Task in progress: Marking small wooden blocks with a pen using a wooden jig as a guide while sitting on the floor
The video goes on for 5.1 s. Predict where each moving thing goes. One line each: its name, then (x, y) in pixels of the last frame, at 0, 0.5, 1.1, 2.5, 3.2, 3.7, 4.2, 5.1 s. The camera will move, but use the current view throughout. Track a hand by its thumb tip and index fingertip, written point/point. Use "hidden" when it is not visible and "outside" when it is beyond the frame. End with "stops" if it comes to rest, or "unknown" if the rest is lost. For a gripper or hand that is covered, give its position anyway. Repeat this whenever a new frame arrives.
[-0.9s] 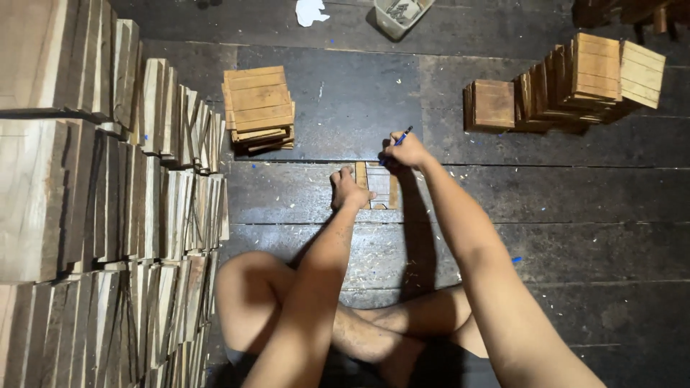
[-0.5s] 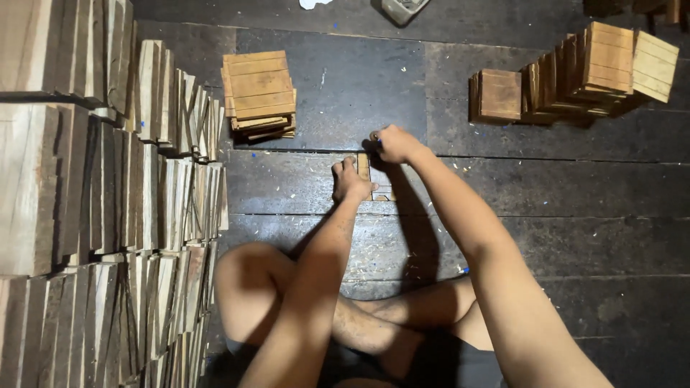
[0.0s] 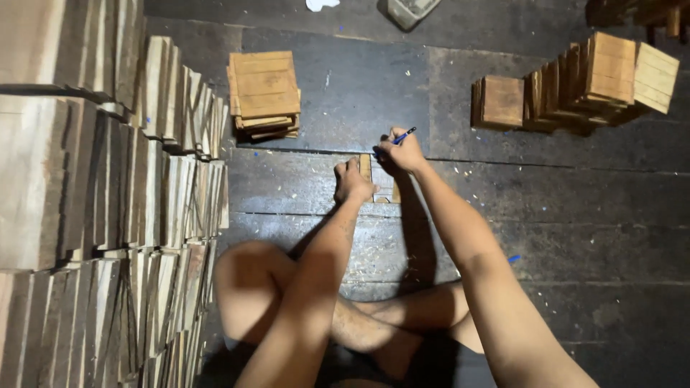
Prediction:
blue pen: (401, 137) (439, 210) (453, 257) (436, 286) (424, 288) (426, 281) (448, 242) (483, 176)
flat gray marking jig: (383, 182) (384, 176) (419, 220) (419, 220) (419, 220) (419, 220) (419, 220) (377, 209)
square wooden block with dark streak: (377, 179) (381, 179) (389, 179) (397, 260) (401, 227) (267, 42) (278, 92) (278, 92)
square brown wooden block: (503, 101) (503, 101) (503, 101) (503, 101) (503, 101) (503, 101) (503, 101) (466, 160)
left hand: (378, 188)/(360, 161) (380, 190)/(371, 164) (396, 196)/(372, 166) (406, 275)/(371, 234) (415, 251)/(377, 212) (304, 73)/(242, 49) (349, 125)/(313, 80) (380, 232)/(368, 217)
right hand: (382, 144)/(389, 146) (419, 197)/(422, 201) (440, 242)/(439, 245) (409, 281)/(408, 272) (409, 279)/(407, 254) (416, 274)/(412, 249) (478, 197)/(470, 197) (456, 182)/(494, 165)

